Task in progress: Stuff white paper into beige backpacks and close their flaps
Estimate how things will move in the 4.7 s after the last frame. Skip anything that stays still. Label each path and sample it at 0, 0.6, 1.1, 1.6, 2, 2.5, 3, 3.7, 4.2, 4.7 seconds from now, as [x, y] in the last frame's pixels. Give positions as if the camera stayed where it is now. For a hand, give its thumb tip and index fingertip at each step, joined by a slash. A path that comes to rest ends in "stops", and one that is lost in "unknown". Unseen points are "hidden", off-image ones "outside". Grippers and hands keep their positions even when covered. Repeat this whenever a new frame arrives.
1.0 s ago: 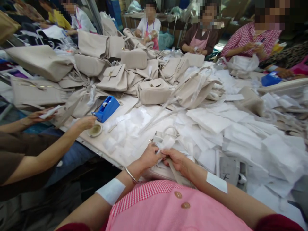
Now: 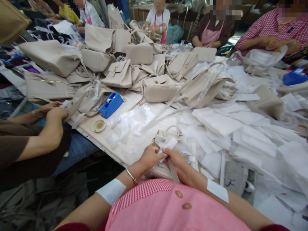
beige backpack: [167, 160] [169, 162] [170, 162] [171, 164] stops
white paper strap wrap: [168, 147] [170, 149] [172, 147] [166, 146] [162, 145] [162, 147] [163, 146] [163, 148] [161, 149] [161, 150]
left hand: [166, 154]/[158, 158] [163, 156]/[157, 149] [168, 154]/[162, 157] [163, 152]/[157, 157] [161, 153]/[162, 156] [166, 155]/[166, 154] [164, 154]/[162, 155] [164, 157]/[163, 157] [164, 160]/[164, 155] [162, 159]/[163, 160]
right hand: [162, 148]/[162, 149] [165, 148]/[165, 146] [166, 147]/[165, 146] [181, 162]/[168, 156] [164, 152]/[164, 154] [162, 151]/[165, 156] [159, 146]/[161, 151] [163, 153]/[159, 151] [161, 153]/[161, 155] [160, 156]/[162, 156]

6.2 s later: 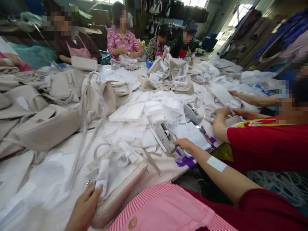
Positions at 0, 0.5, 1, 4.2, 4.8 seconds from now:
beige backpack: [116, 183] [112, 183] [108, 182] [112, 170] [114, 181]
white paper strap wrap: [103, 176] [99, 179] [95, 181] [94, 178] [86, 181]
right hand: [175, 142]/[175, 144] [180, 147]/[180, 150] [160, 168]/[161, 171] [107, 185]/[103, 187] [130, 153]/[129, 150]

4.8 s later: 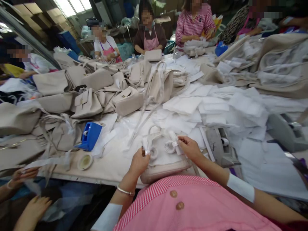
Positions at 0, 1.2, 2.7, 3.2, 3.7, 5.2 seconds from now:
beige backpack: [165, 157] [161, 157] [158, 152] [157, 151] [161, 154] [157, 146]
left hand: [149, 153]/[145, 148] [146, 137]/[144, 140] [140, 144]/[140, 145] [162, 146]/[165, 141] [143, 152]/[144, 153] [145, 163]/[143, 168]
right hand: [179, 141]/[177, 138] [172, 137]/[172, 132] [184, 150]/[180, 156] [181, 148]/[177, 152] [177, 150]/[175, 151] [168, 141]/[167, 130]

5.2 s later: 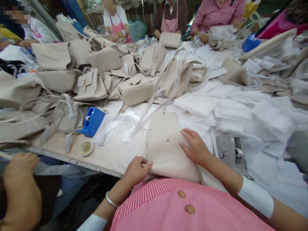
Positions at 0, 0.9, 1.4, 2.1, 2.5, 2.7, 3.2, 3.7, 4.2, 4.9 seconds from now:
beige backpack: [169, 149] [158, 160] [158, 157] [160, 150] [162, 149] [162, 148] [168, 149] [173, 148] [172, 147] [175, 147]
left hand: [150, 162]/[147, 166] [145, 178]/[144, 165] [152, 161]/[148, 160] [155, 167]/[147, 159] [151, 162]/[146, 162] [153, 152]/[147, 148] [150, 139]/[149, 143] [156, 135]/[151, 137] [152, 133]/[151, 136] [178, 146]/[175, 132]
right hand: [180, 143]/[180, 131] [138, 129]/[146, 131] [140, 127]/[146, 131] [149, 136]/[152, 136] [148, 136]/[151, 135] [147, 136]/[151, 134] [187, 133]/[187, 131] [180, 146]/[183, 143] [188, 139]/[184, 146] [185, 143]/[185, 149]

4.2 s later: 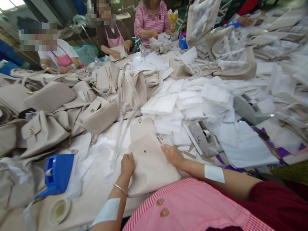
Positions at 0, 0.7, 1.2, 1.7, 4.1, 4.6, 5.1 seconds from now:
left hand: [130, 153]/[132, 157] [158, 155]/[151, 142] [153, 159]/[148, 144] [142, 158]/[129, 146] [150, 170]/[145, 149] [151, 169]/[145, 148] [149, 160]/[146, 145]
right hand: [162, 146]/[162, 153] [163, 148]/[165, 154] [149, 162]/[147, 145] [150, 161]/[151, 142] unknown

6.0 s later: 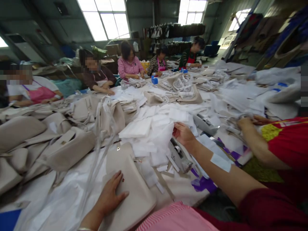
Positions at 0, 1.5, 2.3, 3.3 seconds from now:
thin white paper sheet: [163, 138] [118, 174] [114, 188] [122, 180]
left hand: [125, 191]/[123, 174] [102, 191]/[94, 174] [101, 176]/[95, 168] [124, 187]/[120, 172]
right hand: [173, 124]/[173, 125] [128, 161]/[131, 162] [108, 193]/[105, 183] [126, 184]/[128, 165]

